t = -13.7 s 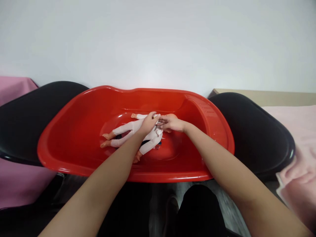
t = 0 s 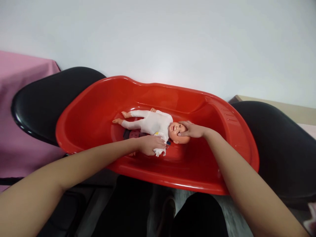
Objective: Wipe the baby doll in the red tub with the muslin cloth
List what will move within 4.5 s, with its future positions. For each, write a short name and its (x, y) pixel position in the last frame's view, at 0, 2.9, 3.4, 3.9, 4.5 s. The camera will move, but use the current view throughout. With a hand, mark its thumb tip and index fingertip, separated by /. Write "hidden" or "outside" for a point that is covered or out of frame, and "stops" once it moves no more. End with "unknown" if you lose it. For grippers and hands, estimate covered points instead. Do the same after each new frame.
white patterned muslin cloth: (160, 145) hidden hidden (157, 117) (164, 140)
right hand: (177, 134)/(175, 123) (179, 142)/(176, 125) (180, 140)/(176, 124) (180, 139)/(176, 123) (182, 142)/(174, 125)

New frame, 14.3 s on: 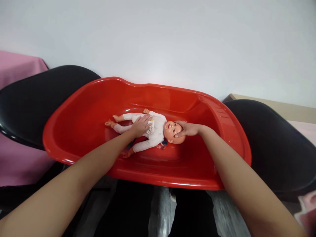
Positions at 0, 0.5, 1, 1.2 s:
white patterned muslin cloth: (150, 126) (131, 119) (154, 132) (151, 130)
left hand: (152, 125)/(154, 118) (133, 116)/(133, 112) (159, 131)/(160, 122) (155, 128)/(156, 120)

